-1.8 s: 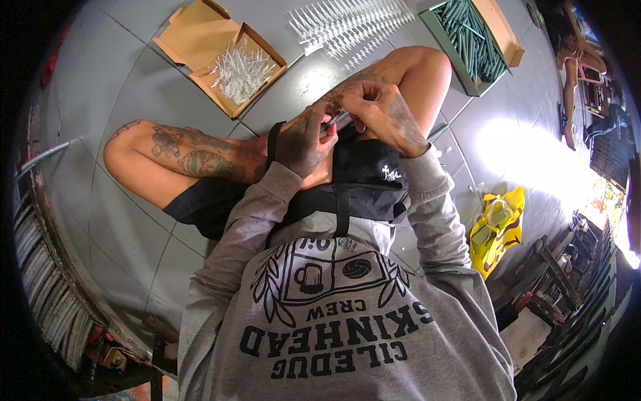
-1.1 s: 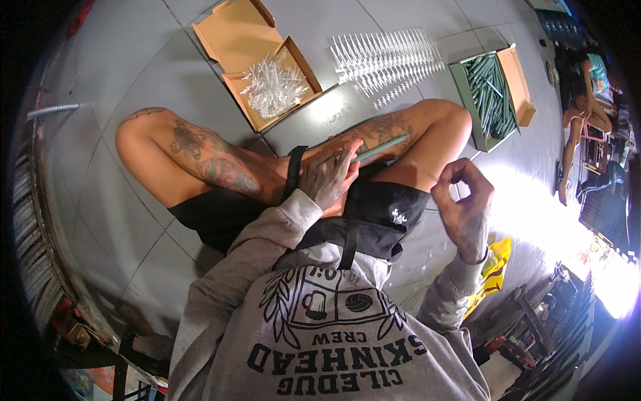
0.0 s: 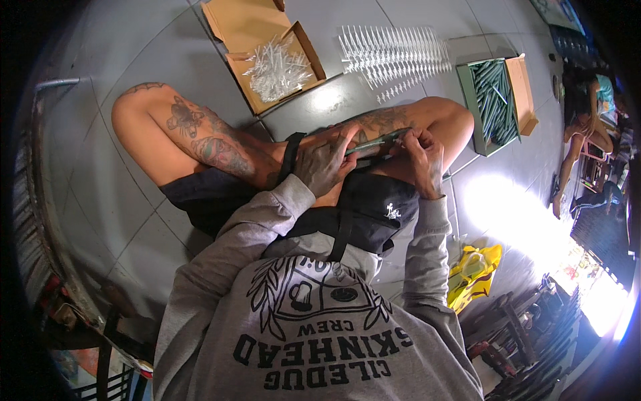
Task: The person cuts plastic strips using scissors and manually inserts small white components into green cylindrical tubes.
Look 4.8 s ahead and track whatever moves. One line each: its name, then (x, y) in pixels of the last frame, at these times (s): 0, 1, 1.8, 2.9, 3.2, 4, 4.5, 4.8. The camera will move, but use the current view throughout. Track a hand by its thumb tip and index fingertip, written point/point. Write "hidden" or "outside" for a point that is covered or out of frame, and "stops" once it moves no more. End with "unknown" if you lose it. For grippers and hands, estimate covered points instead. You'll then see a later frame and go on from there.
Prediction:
left hand: (355, 155)/(357, 124) (352, 160)/(357, 129) (351, 155)/(359, 126) (352, 155)/(349, 144) (349, 153)/(354, 132) (348, 154)/(358, 125) (350, 156)/(352, 143) (352, 155)/(353, 145)
right hand: (406, 133)/(402, 141) (386, 143)/(383, 147) (401, 134)/(399, 141) (400, 131)/(400, 137) (402, 134)/(400, 139) (393, 137)/(392, 142) (396, 137)/(397, 139) (396, 136)/(398, 138)

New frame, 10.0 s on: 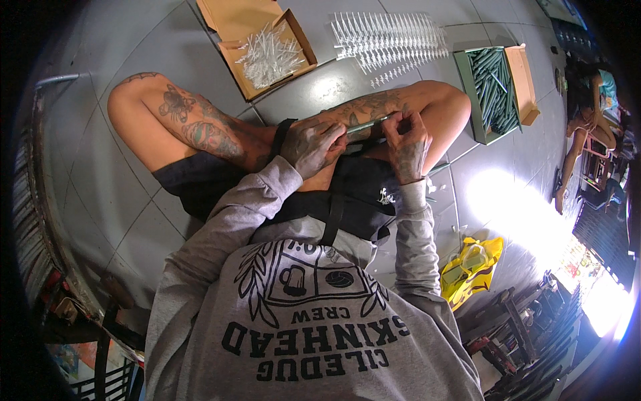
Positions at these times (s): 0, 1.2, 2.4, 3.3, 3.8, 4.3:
right hand: (389, 117)/(398, 119) (370, 123)/(399, 112) (357, 138)/(349, 125) (390, 125)/(388, 114) (388, 128)/(387, 116) (385, 132)/(384, 117)

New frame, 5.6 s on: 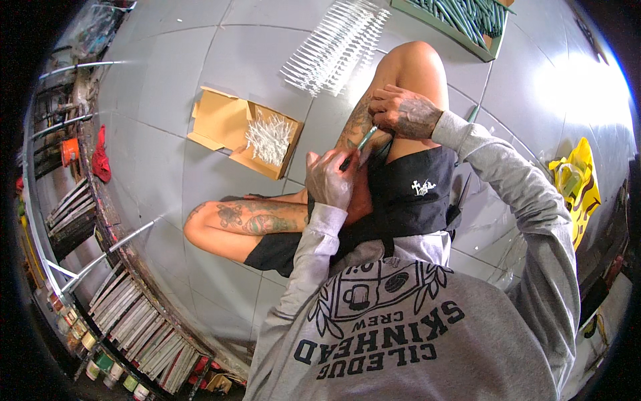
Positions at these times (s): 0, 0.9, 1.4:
green pen barrel: (365, 141) (338, 137) (344, 141)
left hand: (359, 153)/(349, 155) (333, 185)/(342, 185) (332, 201)/(335, 186)
right hand: (385, 126)/(387, 122) (361, 152)/(358, 110) (333, 170)/(327, 169)

